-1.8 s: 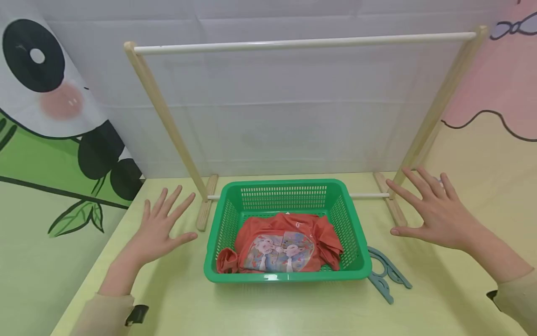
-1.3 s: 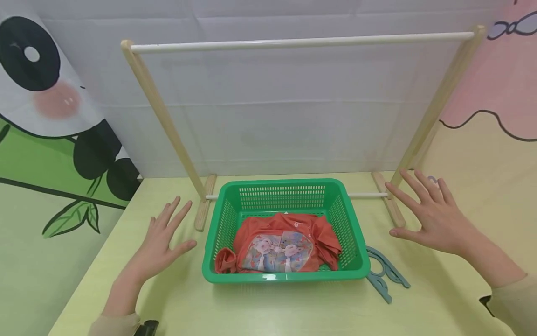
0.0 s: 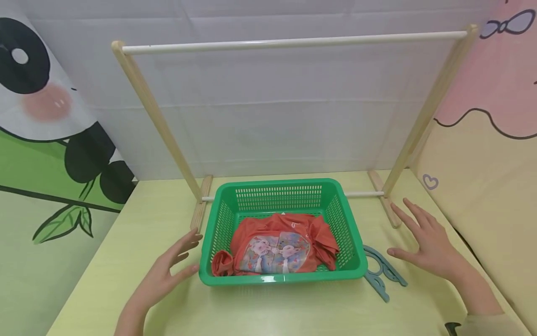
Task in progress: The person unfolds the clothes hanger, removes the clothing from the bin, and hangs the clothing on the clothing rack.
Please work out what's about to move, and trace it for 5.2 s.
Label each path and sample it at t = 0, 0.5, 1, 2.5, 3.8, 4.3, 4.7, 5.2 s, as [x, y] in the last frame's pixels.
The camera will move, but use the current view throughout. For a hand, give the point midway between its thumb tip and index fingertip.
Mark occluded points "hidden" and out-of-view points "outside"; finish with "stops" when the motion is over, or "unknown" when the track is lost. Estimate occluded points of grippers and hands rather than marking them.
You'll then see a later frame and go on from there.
teal folding clothes hanger: [378, 259] [378, 259] [378, 259] [378, 259] [380, 249] [381, 247] [380, 245] [378, 241]
left hand: [193, 244] [194, 251] stops
right hand: [382, 229] [380, 237] [376, 243] [375, 267] [384, 262] [387, 260] [388, 259] [386, 255]

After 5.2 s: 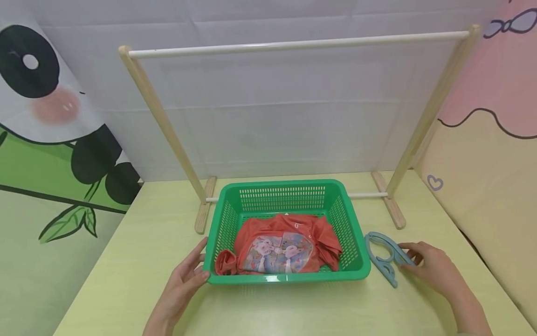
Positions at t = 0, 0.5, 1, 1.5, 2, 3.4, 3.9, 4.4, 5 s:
teal folding clothes hanger: [382, 242] [381, 238] [385, 222] [382, 195] [360, 180] [329, 211] [332, 219] [326, 216] [319, 197]
right hand: [390, 256] [390, 252] [398, 235] [401, 209] [379, 199] [331, 194] [327, 185] [324, 179] [317, 163]

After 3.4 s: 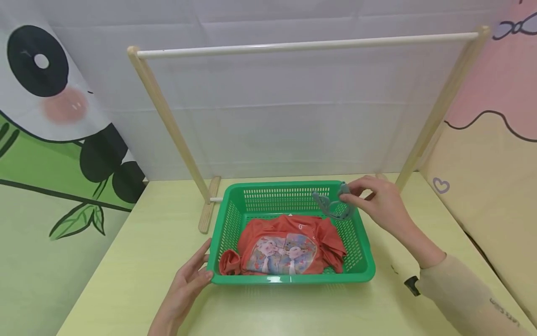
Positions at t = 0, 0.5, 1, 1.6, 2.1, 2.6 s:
teal folding clothes hanger: [334, 213] [336, 220] [331, 217] [324, 198] [315, 192] [312, 186]
right hand: [335, 196] [332, 186] [328, 180] [322, 164] [313, 158] [313, 150]

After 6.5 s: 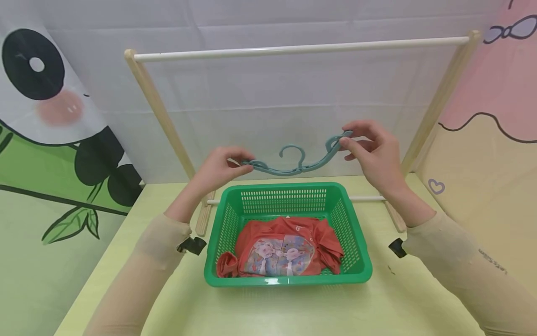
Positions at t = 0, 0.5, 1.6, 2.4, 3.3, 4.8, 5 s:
teal folding clothes hanger: [299, 170] [296, 164] [292, 177] [295, 152] [290, 159] [288, 168] [288, 168]
left hand: [248, 165] [250, 178] [242, 174] [246, 172] [259, 178] [261, 184] [260, 186]
right hand: [334, 135] [340, 134] [324, 179] [324, 170] [319, 173] [315, 185] [314, 184]

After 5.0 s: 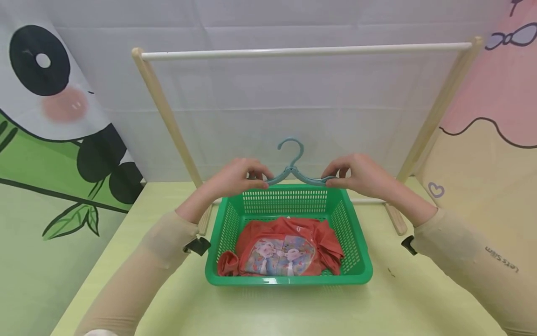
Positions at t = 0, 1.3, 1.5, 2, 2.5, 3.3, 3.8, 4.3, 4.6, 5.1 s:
teal folding clothes hanger: [291, 168] [283, 162] [281, 160] [282, 166] [284, 168] [276, 161] [281, 163] [285, 164] [286, 165] [281, 156]
left hand: [264, 185] [256, 177] [255, 177] [254, 179] [254, 181] [249, 176] [254, 177] [256, 177] [256, 178] [254, 172]
right hand: [317, 184] [328, 161] [331, 159] [330, 150] [328, 154] [356, 145] [355, 160] [344, 174] [344, 179] [349, 168]

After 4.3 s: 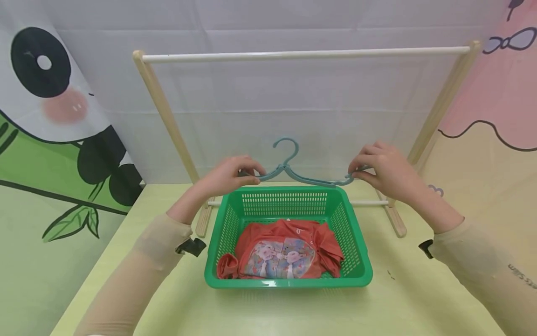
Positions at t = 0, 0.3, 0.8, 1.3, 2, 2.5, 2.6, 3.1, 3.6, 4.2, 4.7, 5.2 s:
teal folding clothes hanger: [284, 166] [285, 167] [280, 158] [283, 159] [294, 165] [299, 168] [299, 168] [300, 169] [300, 169] [300, 170] stops
left hand: [255, 179] [255, 180] [253, 174] [254, 174] [266, 179] [270, 181] [270, 182] [272, 182] [272, 183] [272, 183] [269, 186] [264, 188]
right hand: [343, 176] [343, 181] [348, 170] [348, 179] [321, 178] [311, 181] [311, 182] stops

